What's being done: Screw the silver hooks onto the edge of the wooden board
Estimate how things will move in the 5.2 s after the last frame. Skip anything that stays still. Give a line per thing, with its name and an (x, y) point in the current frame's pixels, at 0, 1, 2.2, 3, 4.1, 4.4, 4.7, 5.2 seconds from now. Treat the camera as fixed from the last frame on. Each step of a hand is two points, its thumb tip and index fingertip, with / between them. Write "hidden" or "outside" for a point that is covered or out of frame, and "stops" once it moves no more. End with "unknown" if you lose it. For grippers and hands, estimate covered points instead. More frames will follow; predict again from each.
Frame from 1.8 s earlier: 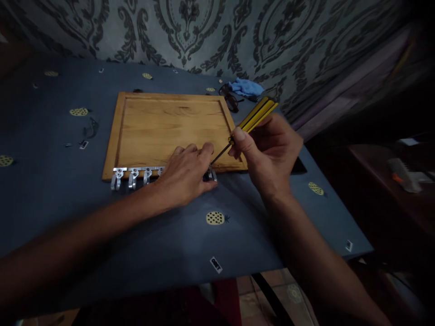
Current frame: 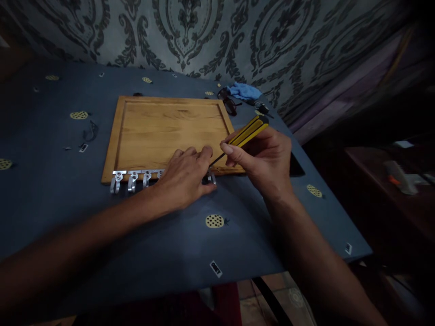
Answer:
yellow and black screwdriver: (241, 138) (255, 132) (240, 138) (244, 138) (237, 137) (240, 138) (250, 134) (237, 137)
right hand: (214, 152)/(225, 142) (228, 134)/(235, 136) (220, 143)/(224, 143) (220, 141)/(231, 145) (219, 146)/(227, 147) (216, 148)/(232, 150) (228, 134)/(242, 143) (216, 143)/(230, 143)

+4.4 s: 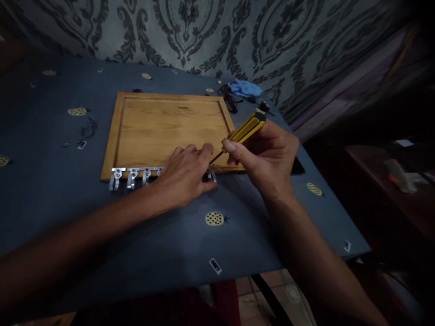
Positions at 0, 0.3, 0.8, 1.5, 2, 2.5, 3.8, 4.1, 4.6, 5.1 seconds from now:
yellow and black screwdriver: (241, 135) (251, 130) (238, 134) stops
left hand: (211, 182)/(209, 158) (211, 182)/(209, 158) (211, 182)/(209, 159) (211, 183)/(209, 158) (205, 186)/(209, 156) (199, 186)/(208, 157) (199, 183)/(207, 158) (210, 187)/(213, 156) (212, 182)/(212, 152) (211, 180)/(210, 153)
right hand: (216, 145)/(233, 146) (229, 131)/(243, 140) (217, 140)/(231, 140) (214, 142)/(226, 142) (215, 141)/(228, 145) stops

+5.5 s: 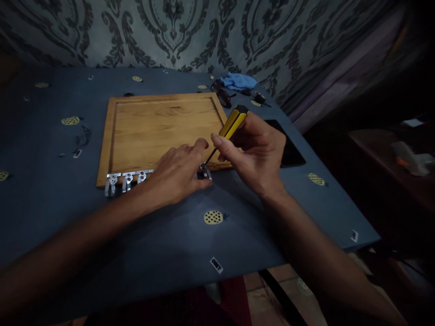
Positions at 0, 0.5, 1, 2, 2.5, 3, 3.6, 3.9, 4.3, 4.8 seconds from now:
yellow and black screwdriver: (228, 130) (237, 126) (230, 131) (226, 135) (227, 134) (227, 133) (229, 134) (229, 136) (253, 125) (232, 133)
right hand: (206, 139)/(219, 142) (211, 132)/(230, 137) (205, 140)/(221, 141) (201, 147)/(221, 146) (204, 145)/(211, 132) (205, 145)/(216, 147) (204, 143)/(215, 146) (203, 145)/(218, 149) (223, 127)/(234, 140) (206, 139)/(224, 147)

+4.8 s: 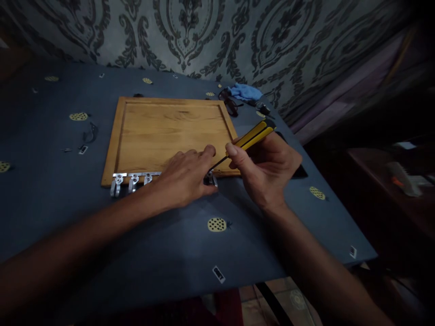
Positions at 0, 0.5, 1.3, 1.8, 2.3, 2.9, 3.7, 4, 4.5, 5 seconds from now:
yellow and black screwdriver: (245, 142) (242, 143) (246, 144) (253, 141) (245, 144) (245, 146) (245, 146) (258, 141) (247, 144) (241, 145)
right hand: (218, 146)/(234, 155) (218, 150)/(224, 143) (227, 143)/(236, 144) (231, 141)/(238, 148) (223, 145)/(233, 148) (226, 150)/(228, 145) (220, 150)/(238, 155) (240, 138)/(247, 147) (219, 149)/(237, 153) (220, 154)/(225, 143)

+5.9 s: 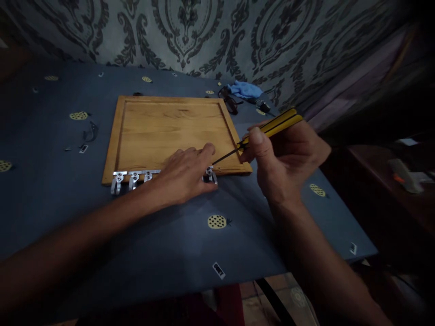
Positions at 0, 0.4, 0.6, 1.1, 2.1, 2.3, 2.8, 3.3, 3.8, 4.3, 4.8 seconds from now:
yellow and black screwdriver: (262, 131) (249, 137) (246, 139) (242, 143) (240, 141) (241, 141) (244, 138) (251, 135) (244, 139) (241, 140) (241, 140)
right hand: (245, 130)/(246, 139) (229, 137)/(237, 147) (229, 138)/(236, 147) (222, 149)/(227, 149) (224, 148)/(222, 139) (220, 149)/(224, 144) (230, 141)/(235, 146) (233, 137)/(238, 146) (223, 144)/(231, 147) (224, 146)/(221, 137) (216, 149)/(226, 148)

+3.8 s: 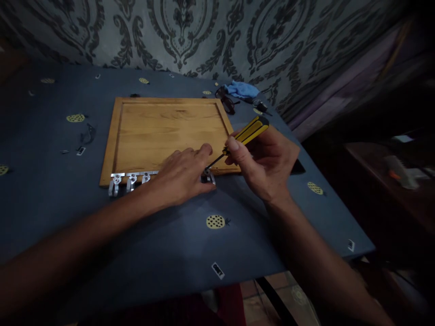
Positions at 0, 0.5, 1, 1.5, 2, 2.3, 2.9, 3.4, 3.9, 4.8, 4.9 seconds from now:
yellow and black screwdriver: (241, 139) (238, 140) (237, 141) (260, 130) (241, 138) (239, 139) (237, 143) (256, 134) (242, 140) (237, 143) (238, 142)
right hand: (219, 145)/(228, 147) (220, 146)/(218, 137) (213, 150)/(223, 148) (239, 130)/(240, 137) (216, 145)/(226, 145) (215, 146)/(223, 145) (211, 150)/(226, 152) (236, 132)/(241, 143) (218, 143)/(230, 150) (214, 148)/(222, 151) (218, 146)/(225, 148)

